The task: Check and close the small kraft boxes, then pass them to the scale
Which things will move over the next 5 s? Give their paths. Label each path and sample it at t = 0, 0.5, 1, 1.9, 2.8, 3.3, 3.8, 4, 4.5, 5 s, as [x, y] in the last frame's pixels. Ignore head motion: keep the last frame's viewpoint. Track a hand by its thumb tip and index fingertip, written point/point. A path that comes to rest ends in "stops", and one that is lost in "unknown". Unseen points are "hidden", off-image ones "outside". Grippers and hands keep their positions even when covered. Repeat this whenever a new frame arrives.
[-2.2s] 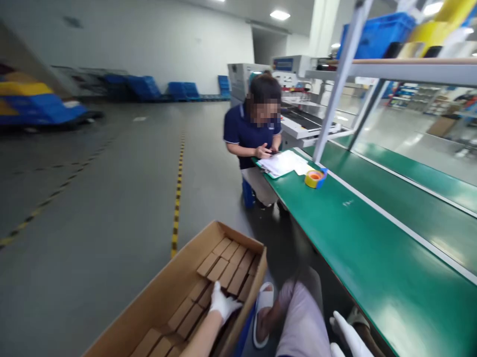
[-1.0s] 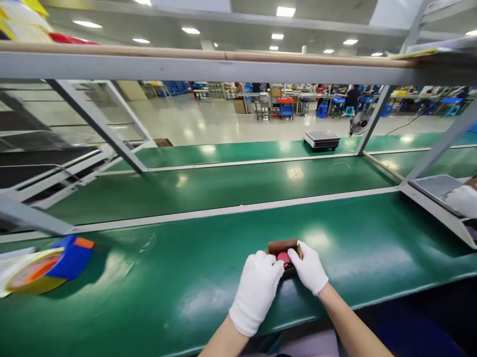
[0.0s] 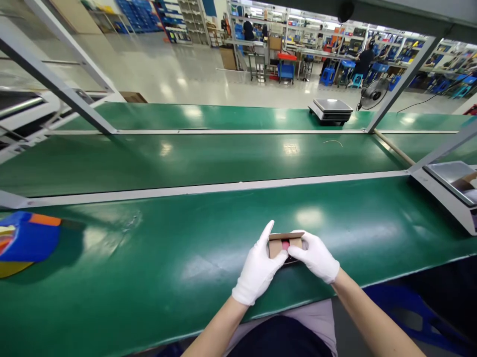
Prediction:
small kraft box: [285, 247] [286, 254] [285, 253] [283, 254] [267, 218] [255, 210] stops
small kraft box: hidden hidden hidden hidden outside outside [352, 228] [303, 258] [282, 273] [280, 268]
left hand: [286, 249]/[272, 223] [279, 269]/[285, 250] [285, 267]/[286, 243] [285, 266]/[291, 249] [274, 219]/[270, 202] unknown
right hand: [290, 247]/[287, 237] [300, 266]/[288, 244] [294, 261]/[283, 246] [294, 262]/[285, 249] [304, 280]/[299, 262] [339, 258]/[335, 244] [358, 214]/[354, 220] [315, 243]/[305, 237] [302, 256]/[289, 251] [294, 268]/[286, 254]

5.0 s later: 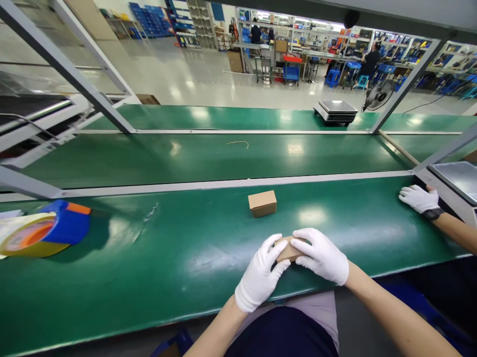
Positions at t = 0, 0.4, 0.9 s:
left hand: [283, 261]/[285, 243] [283, 264]/[287, 250] [275, 254]/[279, 240]
right hand: [299, 257]/[292, 244] [300, 259]/[293, 244] [298, 256]/[298, 233]

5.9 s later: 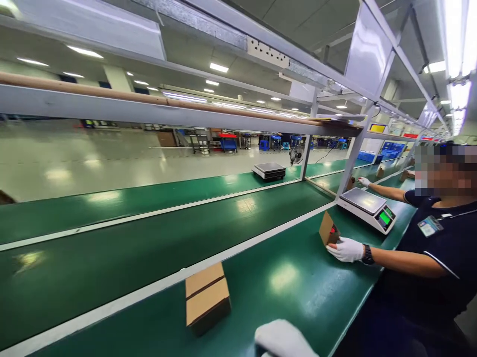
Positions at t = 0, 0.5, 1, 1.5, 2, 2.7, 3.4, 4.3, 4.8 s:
small kraft box: [329, 232] [304, 275] [263, 346] outside outside outside [215, 335] [217, 324] [216, 322]

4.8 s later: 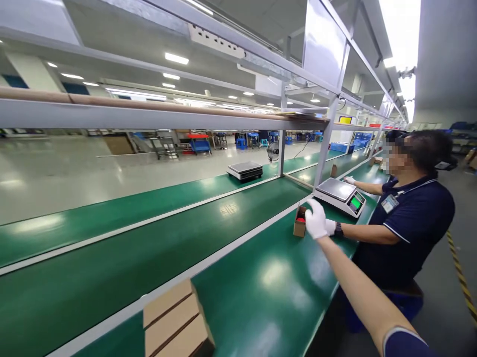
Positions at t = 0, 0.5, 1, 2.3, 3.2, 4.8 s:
small kraft box: [300, 222] [265, 280] [243, 324] [241, 341] outside hidden
right hand: [296, 219]/[294, 213] [272, 261]/[273, 267] [251, 307]/[248, 310] [256, 351]/[240, 338] outside/[216, 325] outside/[228, 329]

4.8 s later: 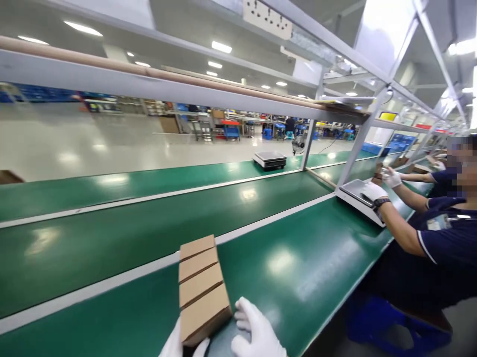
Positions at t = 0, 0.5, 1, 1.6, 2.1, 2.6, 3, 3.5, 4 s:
small kraft box: [379, 176] [379, 176] [288, 269] [262, 327] [262, 319] [247, 336] [240, 347] [245, 342] [206, 352]
right hand: [238, 348]/[239, 301] [334, 211]/[328, 205] [296, 255]/[289, 254] [280, 298]/[267, 301] [267, 315]/[266, 310] [266, 317]/[254, 315] [262, 354]/[245, 330] [266, 351]/[250, 339] [230, 354]/[219, 323]

